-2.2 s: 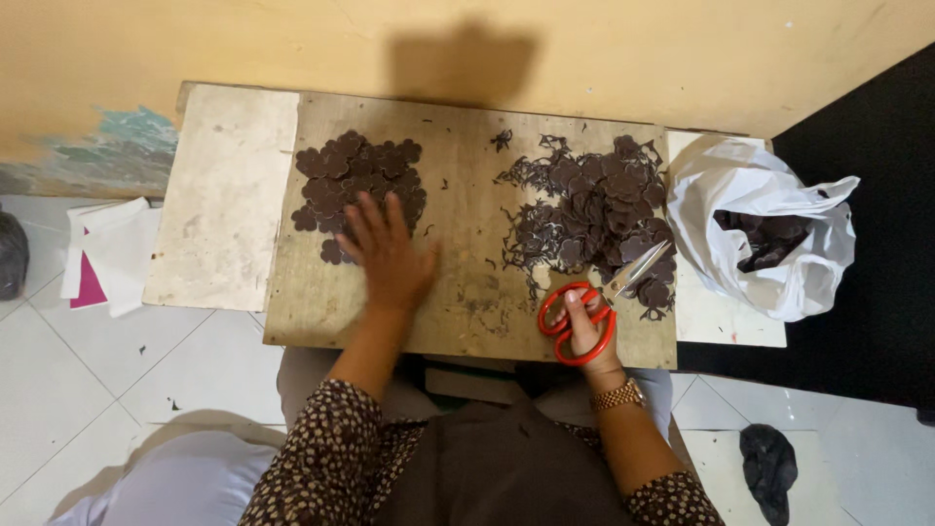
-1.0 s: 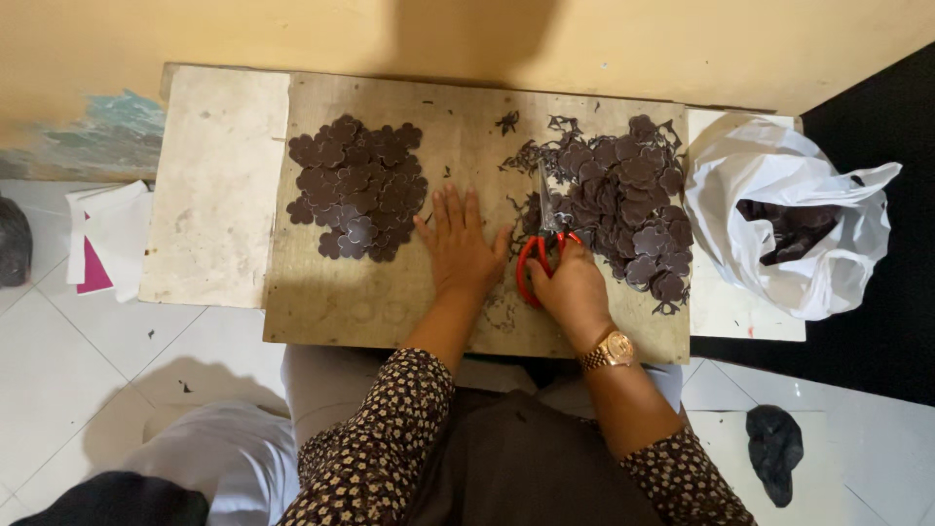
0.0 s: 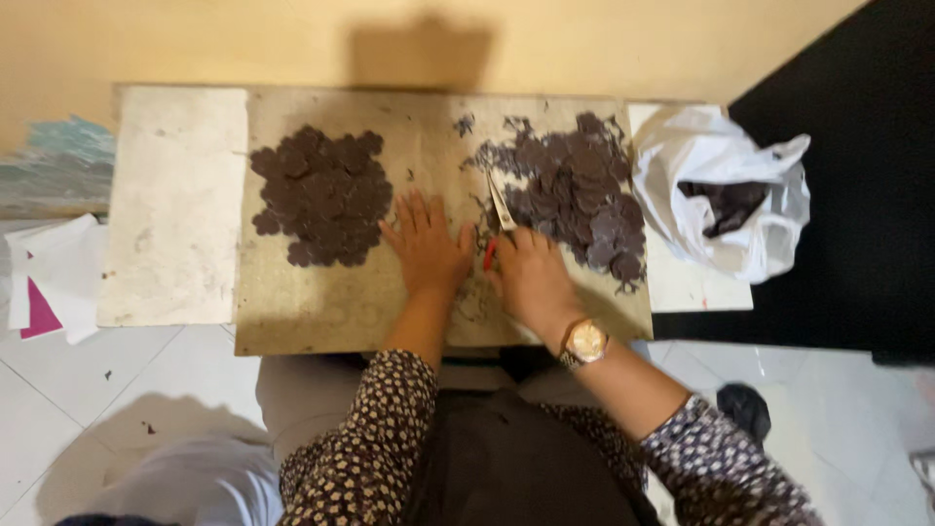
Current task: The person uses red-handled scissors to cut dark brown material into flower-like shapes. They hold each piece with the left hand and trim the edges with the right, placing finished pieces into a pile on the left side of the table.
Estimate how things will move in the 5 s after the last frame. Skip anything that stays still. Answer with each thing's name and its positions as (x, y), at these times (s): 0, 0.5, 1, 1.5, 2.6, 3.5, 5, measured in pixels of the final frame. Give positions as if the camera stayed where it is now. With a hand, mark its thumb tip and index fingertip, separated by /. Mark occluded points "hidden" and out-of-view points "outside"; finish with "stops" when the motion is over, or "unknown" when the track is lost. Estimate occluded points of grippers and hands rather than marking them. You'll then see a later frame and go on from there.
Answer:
red-handled scissors: (505, 228) (509, 231) (509, 231) (509, 231) (509, 231) (509, 231) (637, 265)
left hand: (473, 216)/(431, 181) (474, 219)/(430, 180) (483, 218)/(439, 177) (474, 209)/(434, 169) (494, 268)/(464, 230) (491, 270)/(465, 235) (530, 260)/(495, 203)
right hand: (489, 277)/(498, 248) (476, 280)/(493, 241) (470, 269)/(479, 233) (469, 249)/(473, 222) (487, 283)/(497, 247) (488, 285)/(496, 249) (603, 257)/(603, 263)

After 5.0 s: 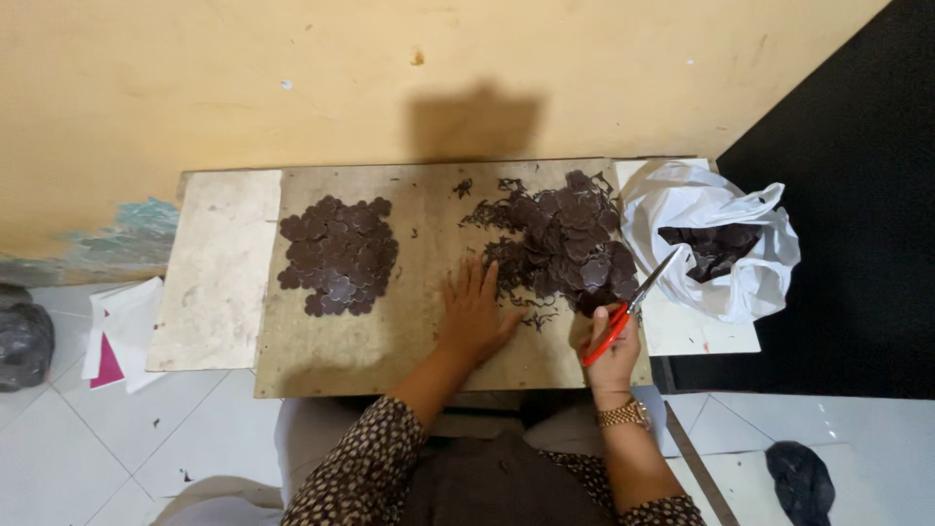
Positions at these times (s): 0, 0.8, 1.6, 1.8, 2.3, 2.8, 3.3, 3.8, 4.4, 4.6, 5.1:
red-handled scissors: (630, 310) (603, 302) (598, 305) (612, 291) (597, 273) (620, 273) (623, 281) (557, 313) (535, 331) stops
dark brown flower-patterned piece: hidden hidden (535, 249) (530, 273) (523, 270) (533, 255) (535, 267) (510, 251) (511, 259) (509, 258) (520, 264)
left hand: (526, 307)/(491, 255) (579, 233)/(570, 222) (526, 248)/(532, 238) (510, 275)/(516, 260) (496, 265)/(447, 230) (509, 266)/(509, 258) (495, 272)/(519, 258) (500, 262)/(494, 230) (511, 270)/(490, 261) (507, 267)/(487, 266) (517, 274)/(495, 276)
right hand: (597, 303)/(599, 308) (576, 298)/(587, 296) (569, 296)/(582, 291) (578, 291)/(580, 291) (542, 278)/(571, 273) (571, 275)/(584, 279) (560, 280)/(586, 287) (528, 330)/(526, 305) (518, 345)/(503, 321) (519, 345)/(503, 320) (528, 342)/(501, 328)

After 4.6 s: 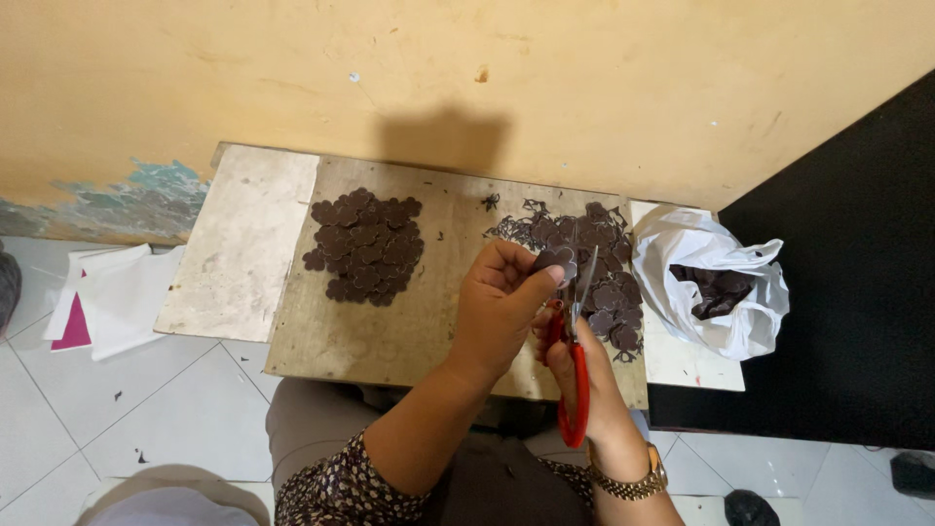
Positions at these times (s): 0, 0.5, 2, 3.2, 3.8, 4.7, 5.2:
dark brown flower-patterned piece: (555, 264) (565, 271) (556, 268) (555, 267) (559, 273) (558, 271) (568, 283)
left hand: (552, 273)/(533, 270) (562, 280)/(539, 280) (561, 280)/(548, 259) (553, 279)/(531, 240) (557, 285)/(530, 237) (557, 282)/(535, 244) (567, 297)/(554, 273)
right hand: (557, 345)/(534, 323) (568, 341)/(531, 331) (560, 354)/(535, 344) (566, 351)/(549, 358) (557, 353)/(553, 357) (562, 351)/(547, 353) (574, 359)/(542, 353)

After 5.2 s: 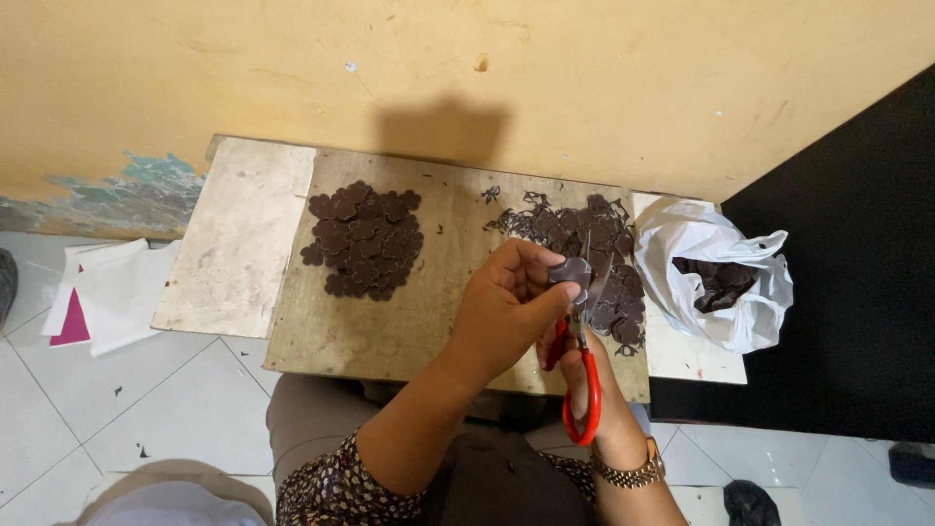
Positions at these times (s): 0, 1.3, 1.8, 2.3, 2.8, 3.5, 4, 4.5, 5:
dark brown flower-patterned piece: (570, 278) (572, 282) (567, 284) (566, 282) (560, 282) (554, 278) (550, 274) (556, 277) (559, 282)
left hand: (569, 292)/(556, 267) (569, 294)/(554, 284) (562, 283)/(549, 277) (562, 284)/(547, 279) (557, 281)/(543, 272) (557, 277)/(545, 262) (554, 276)/(541, 256) (564, 283)/(563, 283) (565, 290)/(562, 288)
right hand: (576, 354)/(543, 348) (582, 341)/(550, 347) (571, 357)/(535, 339) (574, 352)/(551, 354) (572, 346)/(557, 359) (554, 342)/(549, 350) (558, 332)/(555, 351) (569, 344)/(549, 341) (569, 347)/(553, 345)

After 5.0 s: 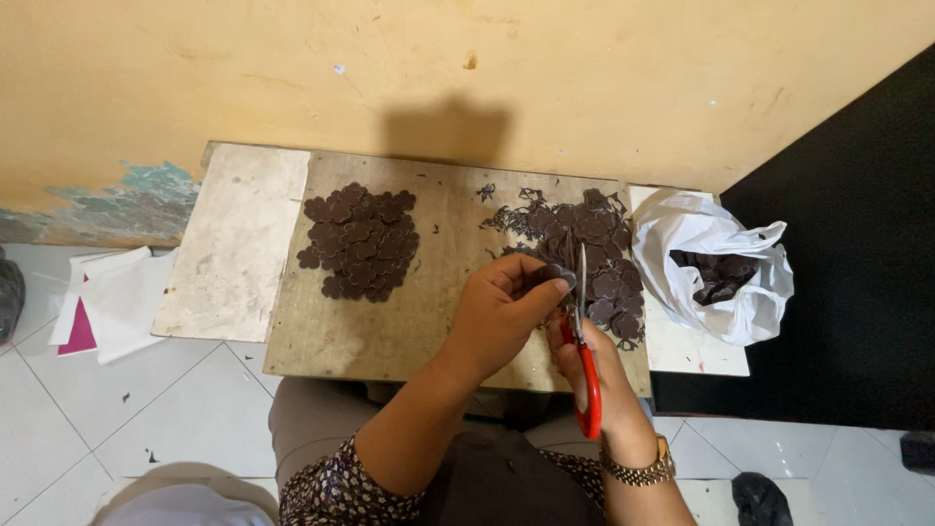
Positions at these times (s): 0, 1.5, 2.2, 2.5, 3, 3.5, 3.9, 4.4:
dark brown flower-patterned piece: (552, 279) (544, 269) (539, 265) (540, 268) (544, 273) (546, 272) stops
left hand: (558, 287)/(556, 285) (551, 277)/(549, 274) (547, 272)/(542, 270) (550, 276)/(546, 272) (554, 279)/(548, 275) (553, 280)/(548, 275) (549, 275)/(539, 253) (549, 272)/(542, 261)

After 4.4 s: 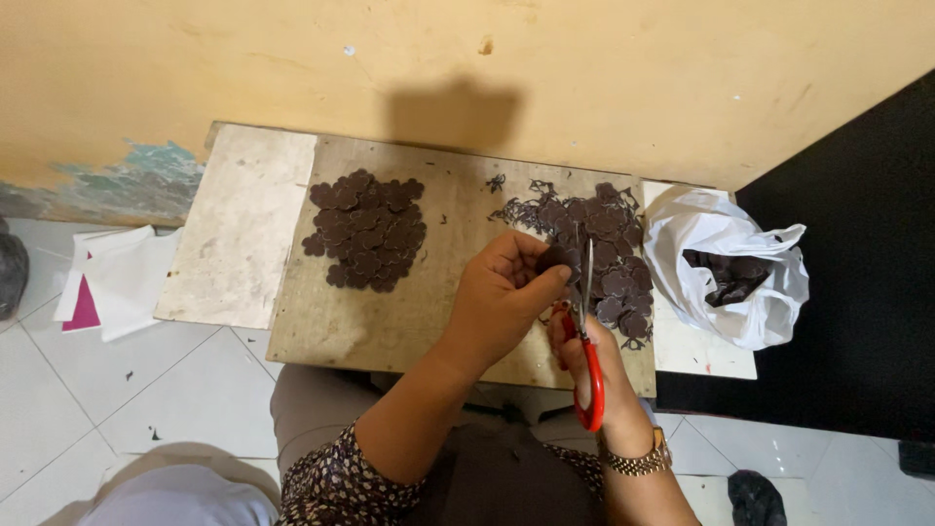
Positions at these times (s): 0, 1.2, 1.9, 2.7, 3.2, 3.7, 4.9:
dark brown flower-patterned piece: (558, 263) (556, 257) (566, 266) (561, 262) (570, 278) (568, 282) (572, 288)
left hand: (561, 271)/(553, 259) (556, 269)/(549, 258) (565, 276)/(557, 271) (560, 272)/(551, 268) (568, 293)/(559, 291) (567, 292)/(563, 287) (572, 295)/(561, 298)
right hand: (564, 336)/(560, 349) (565, 337)/(556, 353) (577, 348)/(556, 354) (574, 343)/(551, 348) (580, 361)/(545, 350) (583, 364)/(545, 354) (580, 348)/(551, 332)

